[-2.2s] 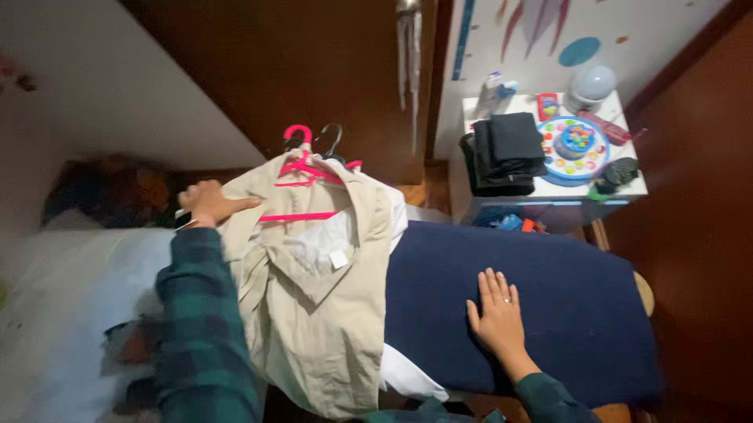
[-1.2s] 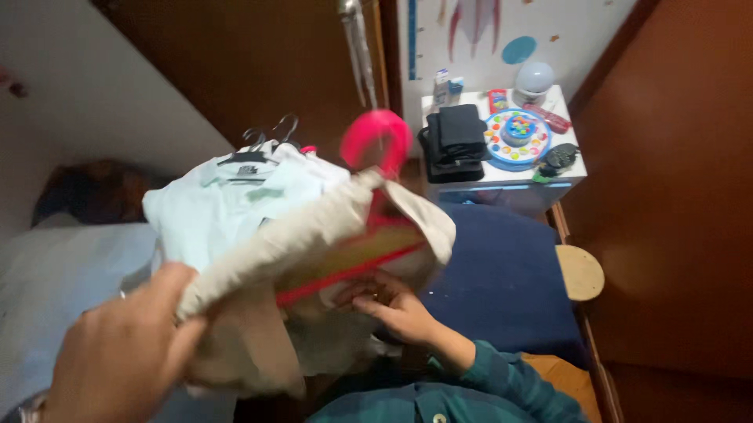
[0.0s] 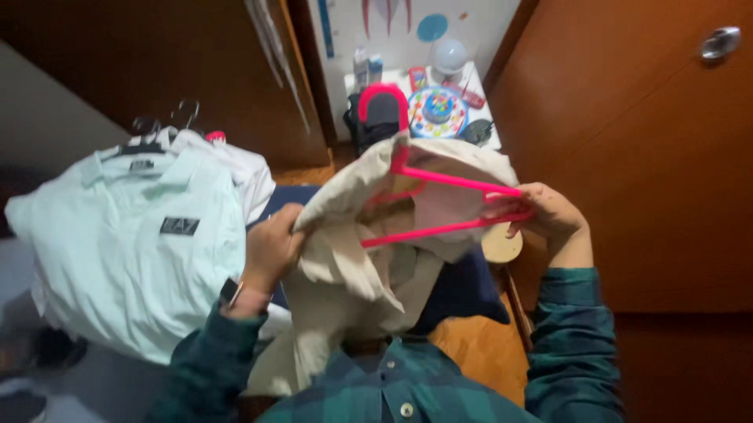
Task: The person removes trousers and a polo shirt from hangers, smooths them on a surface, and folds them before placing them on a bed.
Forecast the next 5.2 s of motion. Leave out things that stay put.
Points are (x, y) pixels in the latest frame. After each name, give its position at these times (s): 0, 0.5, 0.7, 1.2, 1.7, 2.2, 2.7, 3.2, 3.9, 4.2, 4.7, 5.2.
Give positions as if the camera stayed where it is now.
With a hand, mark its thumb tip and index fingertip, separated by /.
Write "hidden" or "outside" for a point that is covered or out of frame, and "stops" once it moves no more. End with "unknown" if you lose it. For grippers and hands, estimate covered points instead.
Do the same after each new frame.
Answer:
beige trousers: (371, 264) (369, 258) (366, 259) (363, 264) (364, 260) (364, 259) (360, 262) (354, 262) (366, 261) (360, 262) (361, 265) (362, 255)
pink plastic hanger: (418, 197) (383, 211) (369, 212) (376, 215) (409, 208) (416, 211) (429, 266) (340, 207) (440, 177) (444, 189) (350, 258) (369, 237)
left hand: (307, 224)/(306, 216) (344, 232)/(286, 196) (339, 244)/(307, 213) (320, 258)/(304, 227) (281, 251)/(285, 225) (304, 257)/(288, 229) (274, 257)/(281, 234) (328, 235)/(298, 193) (376, 209)/(361, 195) (358, 201)/(346, 189) (352, 191)/(347, 179) (357, 192)/(345, 183)
right hand: (524, 191)/(496, 201) (447, 232)/(437, 221) (438, 248)/(426, 222) (450, 249)/(442, 224) (495, 234)/(487, 217) (500, 235)/(492, 221) (546, 235)/(535, 224) (446, 265)/(433, 252) (467, 283)/(446, 273) (488, 293)/(463, 282) (460, 299)/(439, 293) (470, 299)/(454, 287)

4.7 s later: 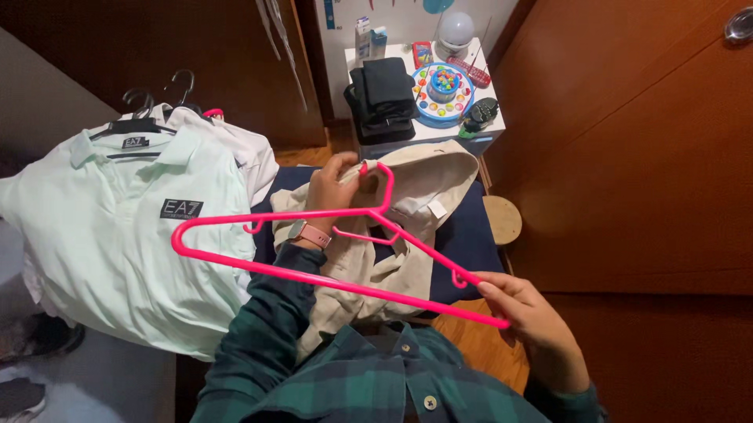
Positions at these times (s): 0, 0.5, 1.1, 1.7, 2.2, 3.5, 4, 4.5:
beige trousers: (371, 249) (371, 239) (356, 246) (356, 246) (356, 246) (356, 246) (374, 240) (348, 179)
pink plastic hanger: (365, 243) (382, 221) (417, 201) (287, 261) outside outside stops
left hand: (361, 173)/(356, 160) (368, 174)/(354, 165) (279, 184)/(271, 165) (200, 339)/(196, 337) outside outside (309, 245)/(312, 242) (188, 66)/(187, 99)
right hand: (478, 284)/(456, 278) (486, 284)/(469, 272) (536, 270)/(525, 254) (471, 231)/(451, 224) (368, 242)/(367, 233) (397, 313)/(399, 313) (423, 294)/(439, 288) (535, 145)/(541, 141)

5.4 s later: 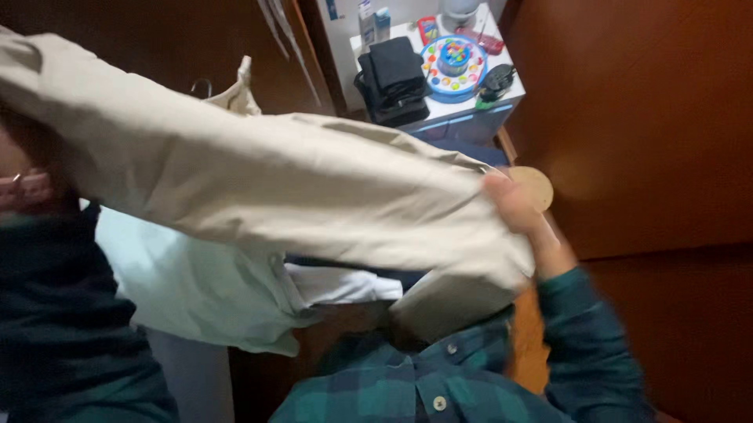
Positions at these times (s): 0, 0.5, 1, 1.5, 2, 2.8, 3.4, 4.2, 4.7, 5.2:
beige trousers: (282, 188) (293, 204) (299, 217) (298, 211) (323, 200) (324, 254) (343, 248) (294, 184) (325, 202) (326, 211)
right hand: (473, 190)/(473, 192) (507, 184)/(524, 179) (543, 230)/(540, 245) (580, 215)/(584, 219) (642, 175)/(652, 166) (451, 238)/(463, 209) (498, 181)/(498, 151) (536, 155)/(539, 157) (487, 179)/(494, 171) (426, 220)/(449, 224)

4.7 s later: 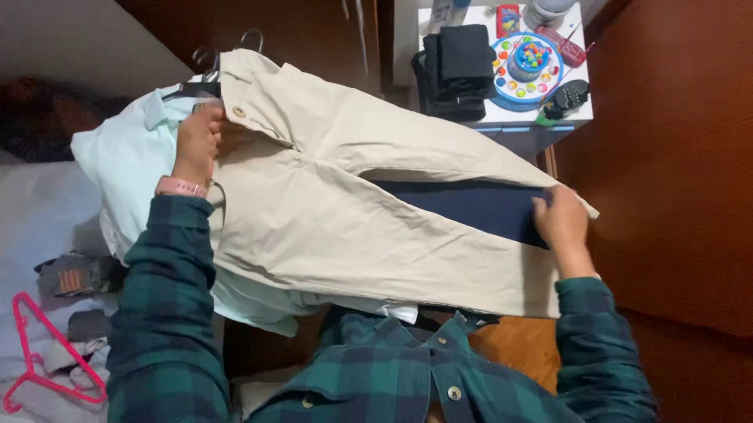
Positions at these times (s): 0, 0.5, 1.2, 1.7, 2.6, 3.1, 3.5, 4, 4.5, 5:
beige trousers: (359, 188) (358, 198) (341, 198) (342, 214) (350, 214) (348, 229) (342, 228) (353, 221) (384, 230) (396, 236)
left hand: (206, 96)/(232, 116) (225, 155)/(216, 172) (154, 227)/(144, 250) (176, 243)/(174, 264) (220, 297)/(219, 269) (179, 304)/(187, 303) (221, 214)/(223, 224) (317, 292)/(318, 281) (324, 215)/(352, 180) (344, 313)/(363, 278)
right hand: (535, 203)/(544, 196) (459, 232)/(481, 242) (530, 236)/(551, 253) (589, 277)/(612, 287) (626, 298)/(630, 298) (619, 279)/(645, 272) (362, 244)/(356, 227) (337, 241)/(341, 209) (408, 264)/(415, 256) (406, 270)/(413, 264)

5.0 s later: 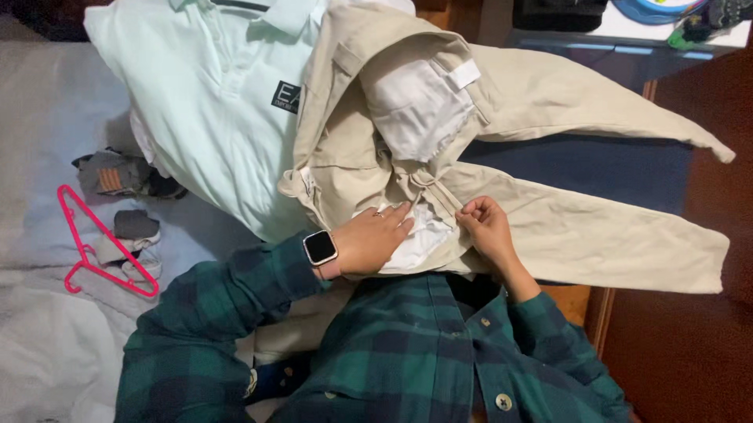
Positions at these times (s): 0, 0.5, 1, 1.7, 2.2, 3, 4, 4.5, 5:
beige trousers: (453, 176) (443, 167) (401, 168) (400, 155) (414, 152) (409, 138) (447, 191) (415, 195) (415, 210)
left hand: (385, 257)/(410, 221) (341, 303)/(338, 274) (247, 254)/(242, 259) (238, 152)/(221, 140) (224, 12)/(219, 27) (183, 4)/outside (127, 138)/(133, 117) (201, 205)/(200, 194) (199, 223)/(197, 224)
right hand: (456, 214)/(465, 208) (479, 188)/(458, 177) (360, 94)/(362, 114) (325, 169)/(319, 126) (452, 144)/(467, 120) (475, 15)/(480, 44) outside (681, 296)/(691, 278) (677, 302)/(679, 289)

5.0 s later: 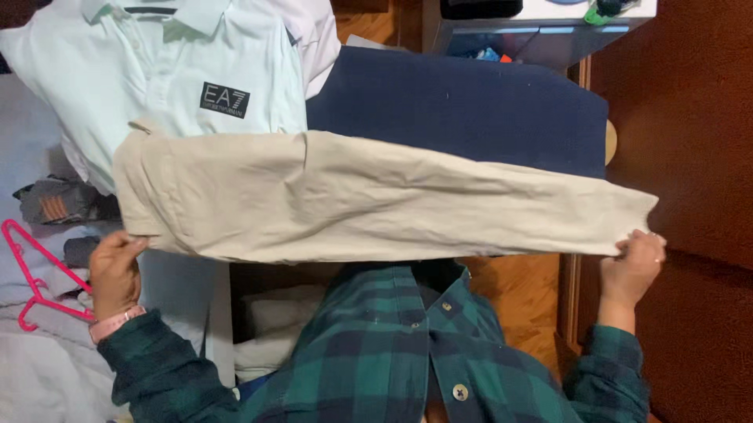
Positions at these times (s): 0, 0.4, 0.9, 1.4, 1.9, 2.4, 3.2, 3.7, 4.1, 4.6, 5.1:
beige trousers: (365, 200) (369, 192) (367, 198) (363, 190) (366, 193) (333, 193) (359, 178) (360, 175) (357, 177) (360, 176) (377, 173)
left hand: (142, 240)/(139, 241) (124, 174)/(129, 183) (158, 183)/(156, 173) (128, 169)/(144, 174) (151, 181)/(159, 178) (43, 186)/(35, 167) (435, 248)/(435, 191) (425, 242)/(427, 201) (439, 209)/(446, 174) (451, 167)/(449, 144) (439, 126)/(428, 131)
right hand: (623, 257)/(623, 245) (518, 142)/(516, 136) (312, 126)/(326, 151) (334, 89)/(344, 97) (338, 98)/(351, 100) (488, 178)/(510, 181) (616, 211)/(626, 211) (627, 197)/(631, 201) (626, 194)/(620, 207) (623, 203)/(616, 220) (643, 174)/(633, 185)

